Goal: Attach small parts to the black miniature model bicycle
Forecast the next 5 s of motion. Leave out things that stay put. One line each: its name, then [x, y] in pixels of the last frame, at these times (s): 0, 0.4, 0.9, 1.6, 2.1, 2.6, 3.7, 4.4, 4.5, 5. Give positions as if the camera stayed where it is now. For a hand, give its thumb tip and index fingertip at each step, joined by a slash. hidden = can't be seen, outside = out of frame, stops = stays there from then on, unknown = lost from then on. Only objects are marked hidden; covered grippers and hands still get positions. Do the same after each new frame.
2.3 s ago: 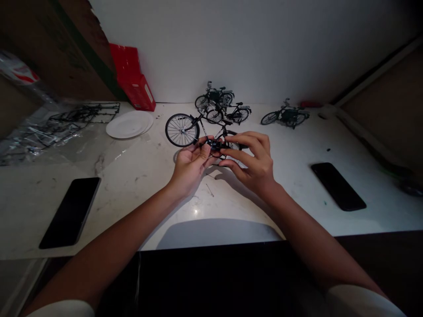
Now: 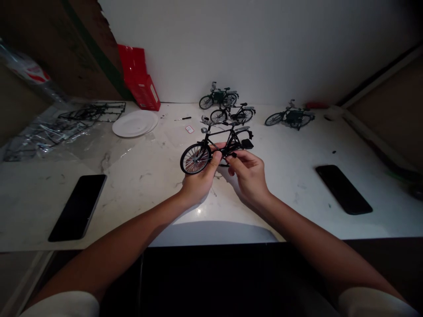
left hand: [220, 152]/[224, 145] [219, 152]/[223, 146] [222, 154]/[225, 147] [218, 153]/[223, 149] [219, 153]/[224, 148] [223, 154]/[225, 147] [230, 160]/[224, 149] [231, 160]/[219, 149] [231, 161]/[218, 149] [228, 158]/[219, 152]

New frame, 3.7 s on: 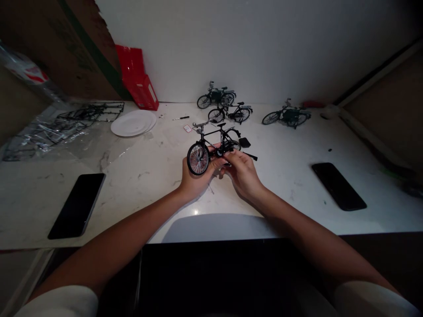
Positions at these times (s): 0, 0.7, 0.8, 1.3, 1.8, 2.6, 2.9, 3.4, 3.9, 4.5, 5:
black miniature model bicycle: [214, 145] [212, 148] [212, 148] [211, 146] [212, 147] [209, 143] [210, 144] [214, 148] [215, 149] [214, 147] [219, 153]
left hand: [227, 157]/[221, 147] [227, 157]/[216, 147] [227, 158]/[215, 147] [224, 156]/[216, 150] [225, 156]/[217, 149] [220, 151]/[215, 146] [222, 152]/[217, 146] [226, 156]/[220, 149] [225, 157]/[221, 150] [222, 155]/[218, 146] [224, 165]/[223, 154]
right hand: [224, 152]/[225, 159] [222, 151]/[225, 159] [222, 151]/[225, 158] [223, 152]/[226, 157] [223, 152]/[229, 157] [226, 147]/[231, 149] [225, 151]/[227, 148] [226, 154]/[229, 154] [226, 153]/[231, 155] [234, 141]/[235, 146] [225, 151]/[226, 155]

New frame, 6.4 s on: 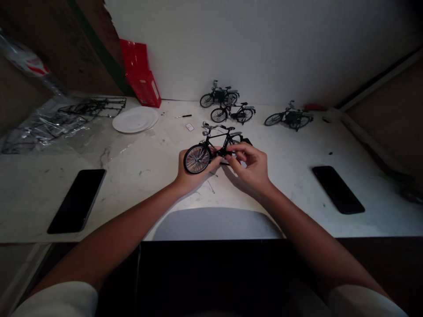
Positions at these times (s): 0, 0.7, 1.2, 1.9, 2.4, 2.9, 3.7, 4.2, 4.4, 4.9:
black miniature model bicycle: [217, 147] [217, 146] [219, 148] [218, 148] [218, 148] [219, 147] [221, 144] [224, 141] stops
left hand: [222, 156]/[219, 149] [225, 157]/[220, 150] [225, 159]/[219, 151] [225, 161]/[219, 152] [225, 165]/[221, 152] [225, 164]/[222, 151] [224, 159]/[217, 147] [227, 157]/[217, 141] [228, 156]/[220, 150] [223, 153]/[221, 156]
right hand: [226, 154]/[226, 150] [226, 154]/[226, 150] [226, 155]/[226, 151] [232, 151]/[229, 148] [228, 157]/[225, 159] [227, 159]/[223, 157] [230, 153]/[227, 154] [228, 153]/[228, 151] stops

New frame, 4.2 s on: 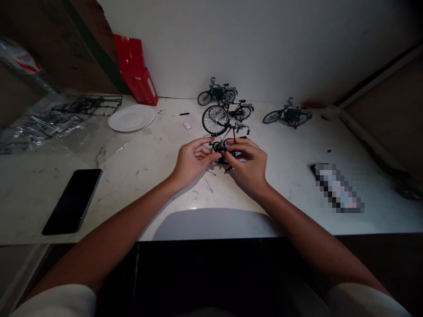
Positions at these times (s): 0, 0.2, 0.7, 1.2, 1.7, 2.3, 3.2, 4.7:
left hand: [225, 155]/[215, 140] [226, 154]/[218, 149] [221, 151]/[219, 154] [218, 151]/[218, 151] [217, 154]/[217, 154] [221, 154]/[217, 156] [220, 153]/[211, 159] [220, 152]/[212, 158]

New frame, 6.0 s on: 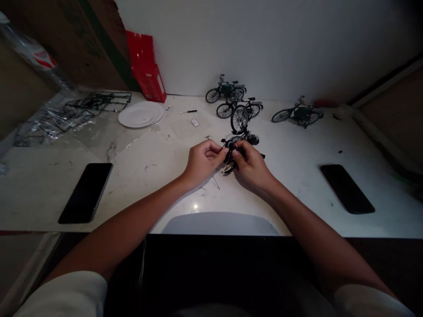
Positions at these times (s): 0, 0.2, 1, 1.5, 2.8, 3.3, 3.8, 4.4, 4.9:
black miniature model bicycle: [236, 142] [234, 143] [235, 143] [235, 143] [244, 140] [244, 140] [245, 141] [241, 143] [242, 143]
left hand: [229, 149]/[221, 154] [227, 150]/[220, 153] [233, 149]/[221, 153] [235, 150]/[221, 153] [234, 154]/[229, 158] [234, 155]/[230, 157] [237, 155]/[238, 154] [232, 151]/[220, 161] [232, 150]/[218, 160]
right hand: [231, 150]/[232, 150] [229, 150]/[231, 150] [230, 150]/[232, 150] [231, 150]/[231, 151] [238, 148]/[237, 152] [237, 149]/[237, 152] [239, 148]/[236, 152] [233, 151]/[233, 155] [234, 151]/[235, 152]

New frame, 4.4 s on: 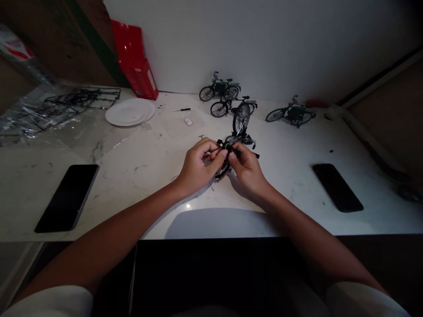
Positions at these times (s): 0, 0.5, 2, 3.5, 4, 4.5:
black miniature model bicycle: [235, 143] [235, 142] [222, 136] [230, 138] stops
left hand: [226, 151]/[213, 161] [225, 150]/[211, 161] [221, 144]/[201, 153] [224, 148]/[206, 153] [226, 146]/[206, 149] [228, 147]/[205, 147]
right hand: [227, 151]/[227, 155] [228, 151]/[228, 152] [223, 150]/[224, 145] [225, 150]/[228, 149] [226, 150]/[232, 152] [226, 151]/[228, 149]

